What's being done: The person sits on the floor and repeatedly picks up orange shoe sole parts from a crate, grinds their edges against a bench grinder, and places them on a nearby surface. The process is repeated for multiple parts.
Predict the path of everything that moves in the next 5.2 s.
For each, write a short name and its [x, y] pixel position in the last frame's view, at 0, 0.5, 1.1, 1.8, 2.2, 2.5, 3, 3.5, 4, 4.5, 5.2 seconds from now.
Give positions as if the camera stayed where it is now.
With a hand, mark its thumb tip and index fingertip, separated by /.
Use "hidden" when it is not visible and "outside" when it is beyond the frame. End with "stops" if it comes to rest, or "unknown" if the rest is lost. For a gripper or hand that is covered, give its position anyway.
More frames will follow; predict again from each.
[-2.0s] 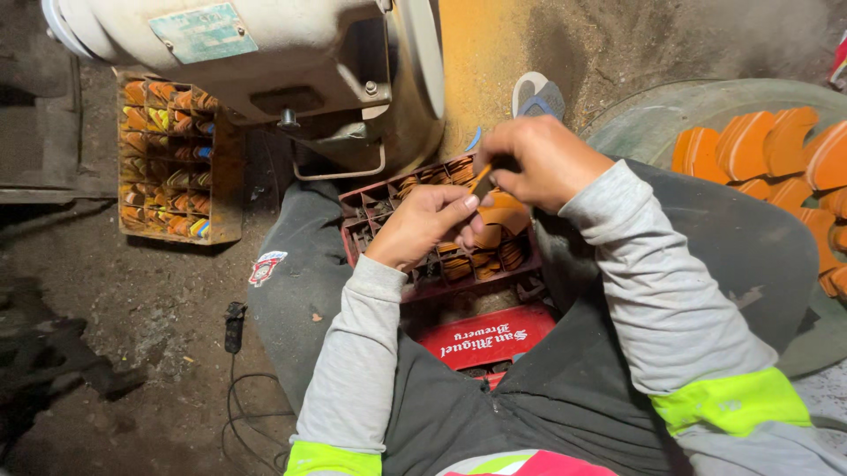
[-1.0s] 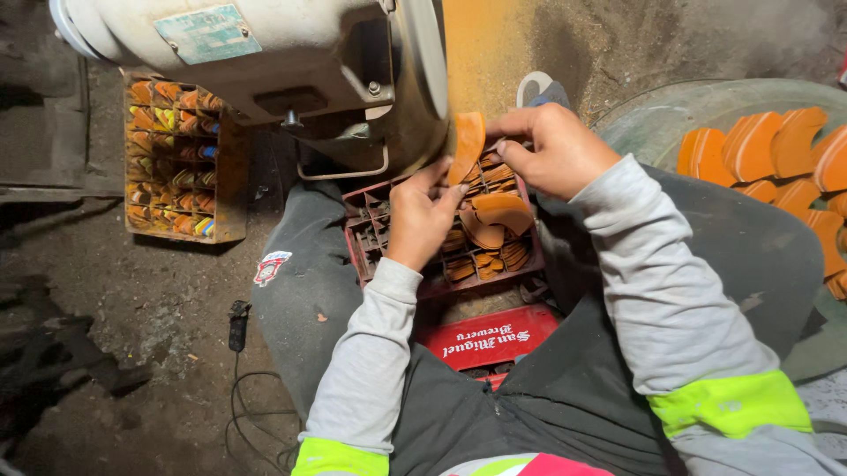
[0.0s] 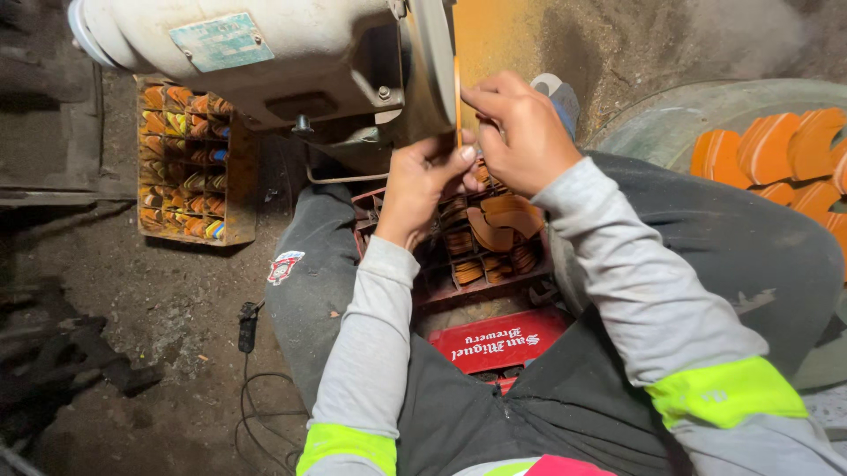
curved orange sole piece: [458, 100] [471, 156] [460, 120] [459, 110] [479, 138] [459, 97] [491, 152] [471, 119] [469, 152] [462, 112] [467, 130]
left hand: [469, 152]/[473, 142] [468, 200]/[457, 175] [471, 168]/[478, 163] [477, 161]/[477, 147] [486, 183]/[482, 157] [471, 146]/[475, 137] [503, 203]/[483, 200] [475, 157]/[480, 146] [481, 174]/[471, 156] [466, 150]/[476, 154] [474, 159]/[481, 157]
right hand: [490, 121]/[466, 91] [513, 175]/[485, 157] [491, 151]/[462, 102] [495, 138]/[466, 93] [515, 147]/[486, 111] [500, 132]/[464, 79] [499, 154]/[497, 126] [494, 111]/[468, 98] [502, 161]/[477, 144] [489, 137]/[464, 108] [496, 139]/[474, 120]

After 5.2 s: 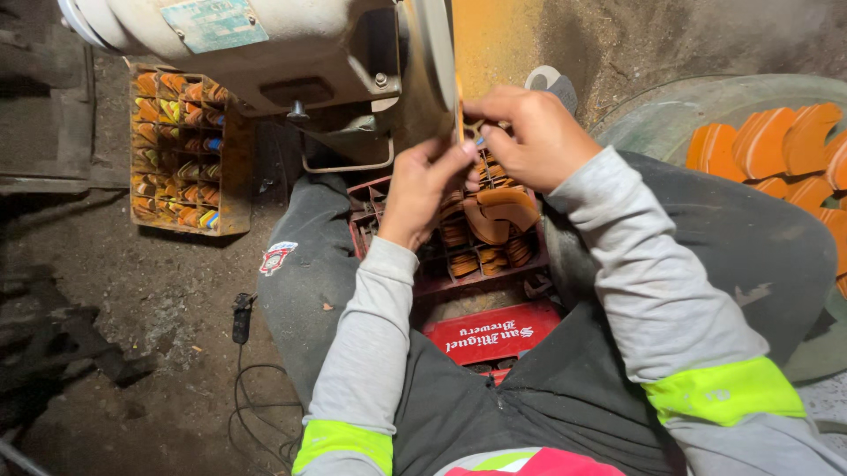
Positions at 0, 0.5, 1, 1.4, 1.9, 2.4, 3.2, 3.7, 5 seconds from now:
curved orange sole piece: [461, 116] [463, 154] [488, 179] [490, 201] hidden hidden hidden hidden hidden
stack of orange sole pieces: [508, 205] [508, 205] [508, 205] [508, 205] [485, 208] [499, 190] [484, 267] [466, 276] outside
left hand: [467, 146]/[475, 145] [472, 179]/[453, 158] [471, 196]/[456, 180] [466, 218]/[453, 204] [465, 218]/[451, 202] [490, 223]/[481, 200] [437, 211]/[455, 205] [434, 207]/[447, 212] [476, 217]/[487, 212]
right hand: [489, 126]/[467, 106] [494, 173]/[482, 155] [498, 173]/[497, 171] [495, 217]/[499, 203] [502, 223]/[503, 190] [505, 207]/[507, 173] [477, 272]/[491, 231] [443, 290]/[461, 274] outside

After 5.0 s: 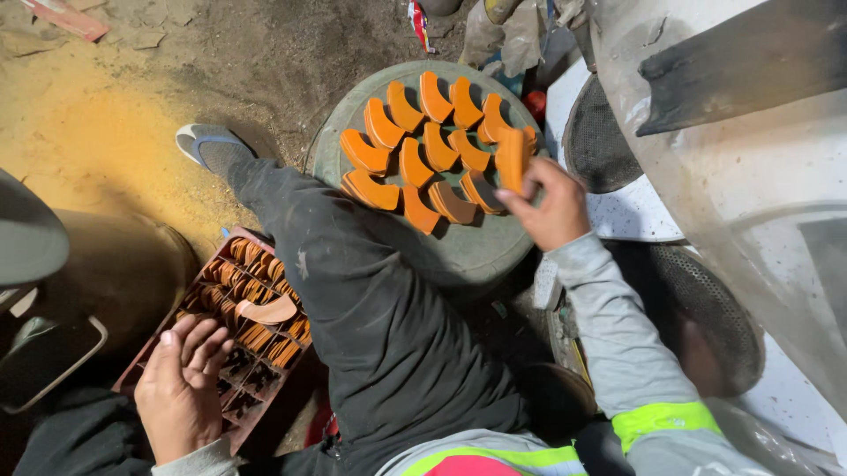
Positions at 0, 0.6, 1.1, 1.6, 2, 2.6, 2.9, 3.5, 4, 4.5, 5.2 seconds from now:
stack of orange sole pieces: [512, 160] [520, 186] [510, 201] stops
curved orange sole piece: hidden hidden hidden hidden hidden [113, 254] [60, 254] [112, 265] [49, 250] [47, 252] [139, 269]
left hand: [162, 333]/[191, 317] [203, 331]/[216, 320] [117, 370]/[127, 351] [190, 362]/[177, 351] [174, 351]/[160, 343] [154, 283]/[137, 265] [104, 275]/[113, 261] [161, 288]/[133, 282] [92, 277]/[113, 260] [88, 279]/[108, 264] [196, 301]/[167, 297]
right hand: [503, 195]/[531, 194] [516, 201]/[522, 195] [510, 197]/[518, 202] [222, 339]/[197, 319] [246, 335]/[226, 317] [127, 259]/[113, 238] [92, 251]/[54, 242] [136, 257]/[101, 255] [94, 257]/[49, 243] [97, 253]/[43, 243] [154, 271]/[128, 251]

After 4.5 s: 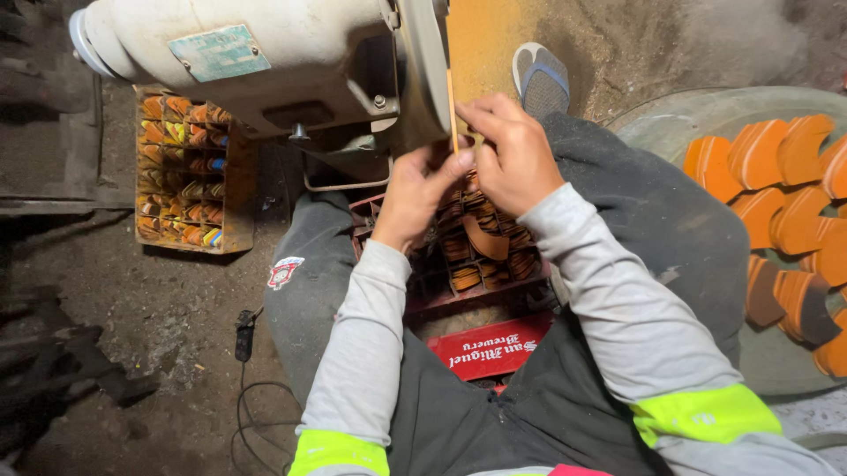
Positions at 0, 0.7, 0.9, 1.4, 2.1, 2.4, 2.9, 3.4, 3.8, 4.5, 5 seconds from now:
curved orange sole piece: [453, 112] [489, 171] [492, 179] [448, 90] [450, 103] [460, 152] [450, 108] [463, 128] [461, 153] [490, 196] [503, 215]
left hand: [465, 158]/[468, 147] [506, 228]/[484, 205] [476, 210]/[438, 171] [460, 134]/[473, 141] [462, 145]/[473, 156] [469, 181]/[473, 185] [462, 149]/[470, 161] [470, 162]/[474, 162] [469, 178]/[463, 168] [452, 202]/[435, 172] [456, 218]/[443, 194]
right hand: [486, 140]/[460, 105] [498, 179]/[492, 147] [507, 182]/[505, 150] [487, 119]/[451, 86] [486, 132]/[458, 100] [491, 168]/[465, 147] [485, 140]/[455, 106] [497, 151]/[475, 125] [505, 170]/[474, 153] [507, 185]/[506, 182] [485, 249]/[485, 230]

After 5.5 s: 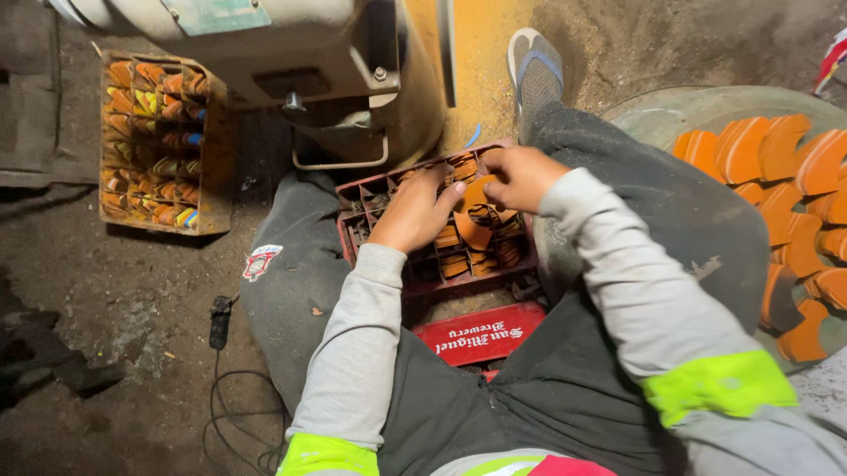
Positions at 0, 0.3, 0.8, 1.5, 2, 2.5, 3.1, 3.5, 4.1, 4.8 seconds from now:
curved orange sole piece: [476, 192] [493, 143] [466, 82] [463, 84] [480, 114] [466, 108] [488, 158] [468, 71] [472, 126] [460, 156]
left hand: [464, 183]/[451, 166] [478, 178]/[494, 187] [469, 135]/[476, 131] [470, 140]/[473, 137] [480, 159]/[478, 137] [473, 162]/[476, 153] [486, 193]/[454, 133] [470, 118]/[480, 122] [483, 156]/[473, 146] [471, 181]/[442, 162]
right hand: [484, 187]/[481, 171] [495, 145]/[488, 120] [488, 104]/[465, 77] [492, 117]/[464, 85] [493, 121]/[482, 108] [498, 140]/[464, 111] [508, 153]/[498, 126] [493, 100]/[466, 70] [505, 141]/[484, 125] [505, 170]/[486, 157]

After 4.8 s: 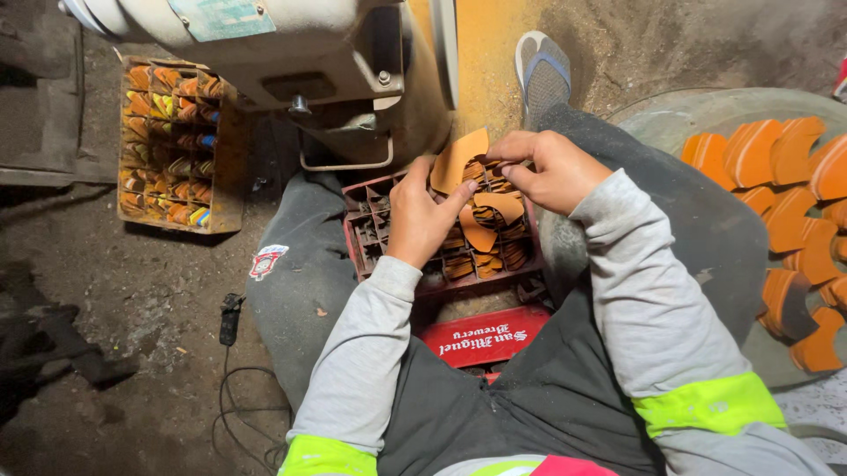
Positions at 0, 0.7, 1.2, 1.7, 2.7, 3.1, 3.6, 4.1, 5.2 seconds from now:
curved orange sole piece: [458, 159] [483, 201] [499, 205] stops
curved orange sole piece with pale face: hidden hidden hidden [476, 141] [464, 128] [457, 89] [465, 152] [454, 80] [455, 77]
left hand: [472, 184]/[443, 164] [465, 208]/[447, 203] [456, 204]/[436, 198] [485, 203]/[461, 155] [481, 171]/[464, 146] [475, 138]/[473, 126] [473, 194]/[451, 158] [468, 131]/[470, 120] [466, 116]/[474, 123]
right hand: [506, 173]/[488, 160] [499, 197]/[501, 187] [463, 227]/[461, 213] [477, 173]/[485, 146] [496, 144]/[468, 121] [491, 119]/[465, 80] [513, 173]/[475, 158] [486, 118]/[460, 81] [490, 101]/[458, 74]

